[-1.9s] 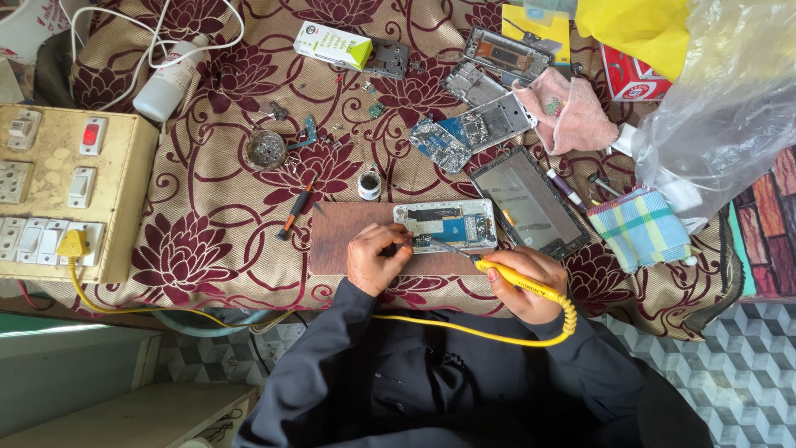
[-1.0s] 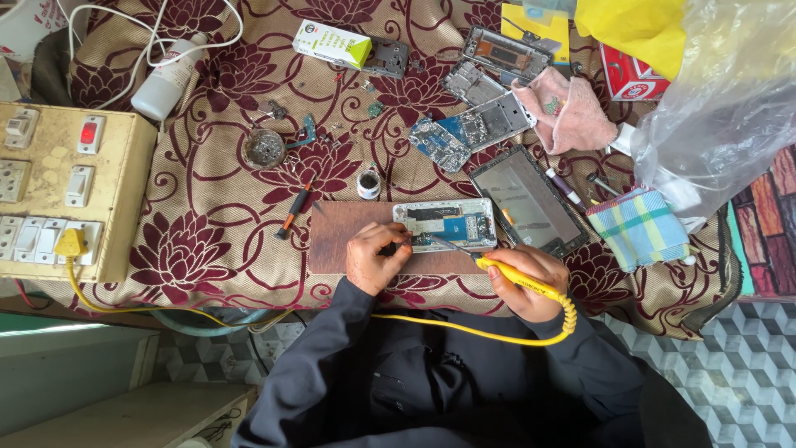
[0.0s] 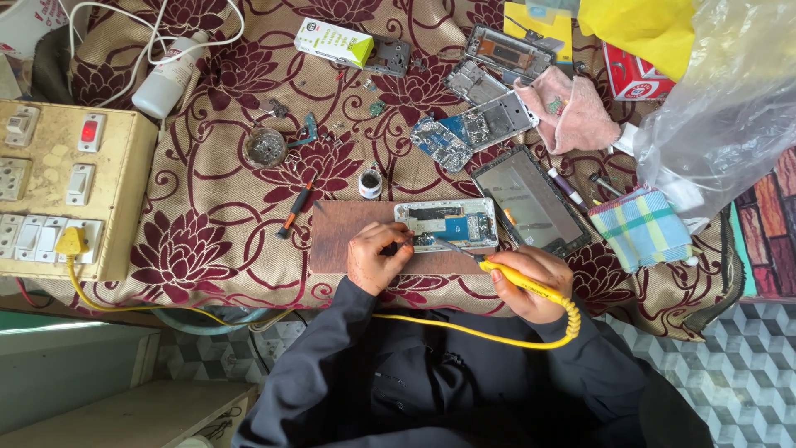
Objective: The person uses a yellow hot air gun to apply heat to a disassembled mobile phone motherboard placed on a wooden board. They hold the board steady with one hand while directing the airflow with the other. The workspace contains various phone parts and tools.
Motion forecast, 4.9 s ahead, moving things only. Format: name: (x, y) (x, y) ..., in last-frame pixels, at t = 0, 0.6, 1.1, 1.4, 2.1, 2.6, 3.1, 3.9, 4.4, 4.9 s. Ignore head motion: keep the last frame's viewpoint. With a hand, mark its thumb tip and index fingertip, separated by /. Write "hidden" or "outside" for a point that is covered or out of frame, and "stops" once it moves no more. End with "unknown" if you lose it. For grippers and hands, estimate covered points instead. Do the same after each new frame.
yellow soldering iron: (510, 275) (508, 272) (508, 274) (510, 275) (511, 278) (508, 276) (508, 277) (507, 278) (519, 257) (527, 243)
left hand: (409, 248)/(402, 241) (408, 248)/(402, 239) (407, 247)/(402, 240) (408, 248)/(402, 240) (411, 248)/(405, 245) (414, 252)/(413, 244) stops
right hand: (493, 266)/(494, 254) (490, 266)/(492, 253) (491, 266)/(493, 253) (492, 267)/(494, 254) (493, 269)/(495, 255) (491, 269)/(492, 254) (490, 271)/(491, 255) (491, 272)/(492, 258) (503, 249)/(502, 239) (514, 232)/(509, 225)

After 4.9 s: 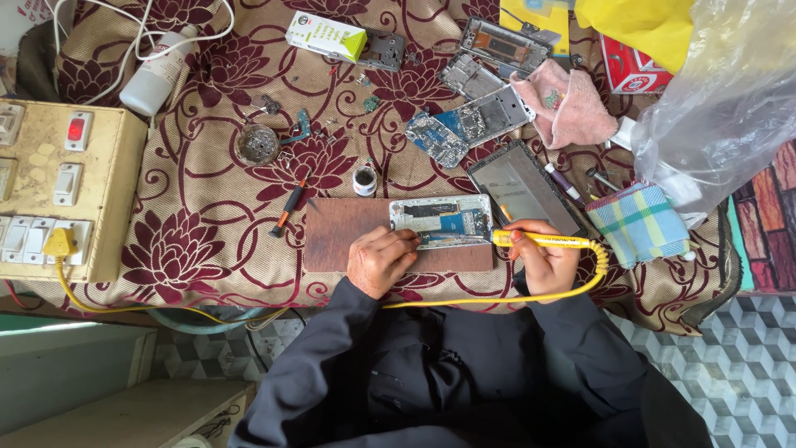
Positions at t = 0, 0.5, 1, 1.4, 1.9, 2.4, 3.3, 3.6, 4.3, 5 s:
yellow soldering iron: (525, 239) (524, 239) (524, 238) (522, 239) (519, 252) (508, 275) stops
left hand: (414, 253)/(416, 242) (415, 253)/(415, 244) (415, 252)/(415, 243) (415, 252)/(416, 243) (415, 252)/(415, 242) (414, 252)/(414, 243) (408, 243)/(407, 237) (410, 242)/(407, 235) (402, 235)/(403, 232) (403, 243)/(412, 236)
right hand: (512, 228)/(507, 221) (513, 230)/(507, 222) (513, 229)/(507, 222) (510, 228)/(505, 220) (501, 247)/(499, 238) (491, 266)/(493, 253) stops

